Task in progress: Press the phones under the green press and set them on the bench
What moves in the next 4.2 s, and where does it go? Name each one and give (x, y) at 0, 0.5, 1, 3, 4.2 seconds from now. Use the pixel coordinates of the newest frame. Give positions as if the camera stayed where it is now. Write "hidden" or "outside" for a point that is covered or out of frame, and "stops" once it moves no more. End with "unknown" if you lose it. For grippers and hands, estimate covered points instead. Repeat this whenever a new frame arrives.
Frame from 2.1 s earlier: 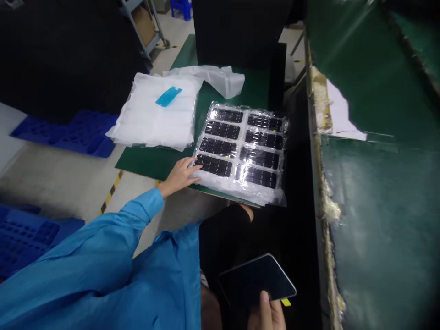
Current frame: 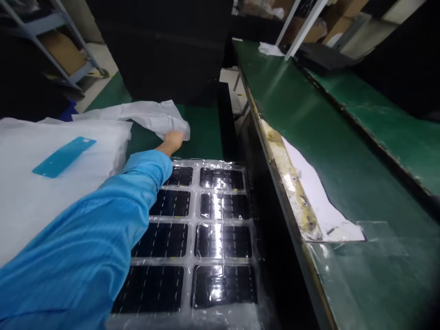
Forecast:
black phone with yellow tab: hidden hidden outside outside (233, 318)
thin white foam sheet: hidden (203, 177) hidden hidden (171, 265)

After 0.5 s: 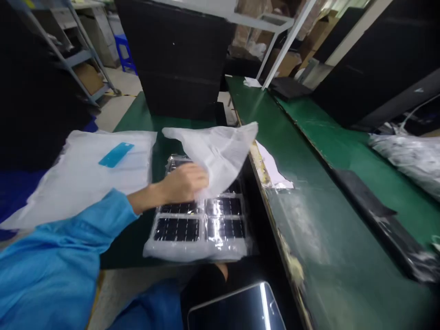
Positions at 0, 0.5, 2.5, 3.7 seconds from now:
black phone with yellow tab: hidden (210, 239) (225, 247) (232, 241)
thin white foam sheet: (217, 154) hidden hidden (202, 196)

